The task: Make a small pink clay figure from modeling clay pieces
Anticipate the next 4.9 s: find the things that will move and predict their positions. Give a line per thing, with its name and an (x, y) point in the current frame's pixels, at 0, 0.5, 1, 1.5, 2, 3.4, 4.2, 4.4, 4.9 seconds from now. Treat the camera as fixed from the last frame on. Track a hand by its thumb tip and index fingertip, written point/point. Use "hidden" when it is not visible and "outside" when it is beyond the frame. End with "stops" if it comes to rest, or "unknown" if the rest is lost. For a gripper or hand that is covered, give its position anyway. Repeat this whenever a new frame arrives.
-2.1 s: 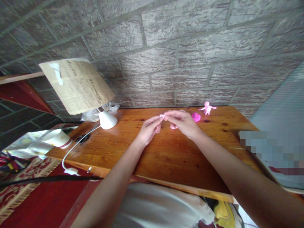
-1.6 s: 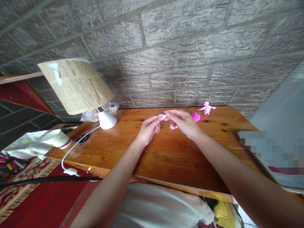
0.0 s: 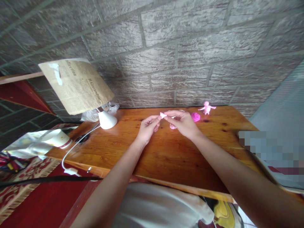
left hand: (163, 118)/(162, 118) (164, 119)/(162, 117) (164, 118)/(163, 118) (162, 117)/(162, 117) (162, 117)/(158, 114) (162, 118)/(158, 114) (165, 121)/(160, 115) (163, 118)/(159, 114) (166, 121)/(160, 112)

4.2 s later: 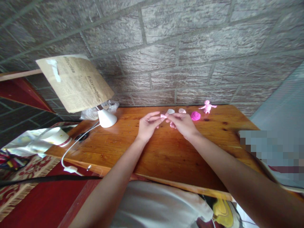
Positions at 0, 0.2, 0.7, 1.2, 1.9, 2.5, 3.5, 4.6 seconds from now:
left hand: (165, 119)/(160, 113) (163, 117)/(159, 113) (166, 119)/(160, 111) (165, 120)/(165, 116) (165, 120)/(165, 118) (164, 119)/(163, 117) (164, 118)/(164, 119) (162, 123)/(162, 123)

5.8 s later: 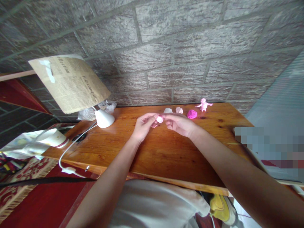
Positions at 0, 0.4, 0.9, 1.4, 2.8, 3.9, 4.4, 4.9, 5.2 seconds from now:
left hand: (158, 117)/(159, 117) (159, 117)/(160, 116) (157, 116)/(159, 117) (156, 126)/(158, 128) (161, 117)/(162, 119) (160, 119)/(158, 117) stops

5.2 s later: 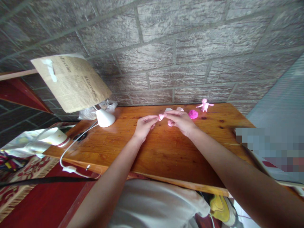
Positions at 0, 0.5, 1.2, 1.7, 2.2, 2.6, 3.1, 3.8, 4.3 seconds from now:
small pink clay cone: (161, 117) (161, 117) (162, 117) (158, 122) (158, 132) (158, 133) (162, 125) (160, 117) (161, 116)
left hand: (161, 118)/(160, 117) (162, 119)/(160, 118) (162, 118)/(160, 118) (153, 115)/(151, 112) (153, 116)/(152, 115) (154, 125)/(155, 124) (158, 118)/(157, 122) (159, 119)/(158, 117) (159, 117)/(159, 116)
right hand: (162, 115)/(163, 114) (162, 115)/(163, 114) (162, 114)/(164, 113) (159, 122)/(158, 120) (165, 125)/(163, 127) (158, 132)/(158, 130) (161, 126)/(158, 123) (163, 115)/(163, 113) (161, 117)/(161, 114)

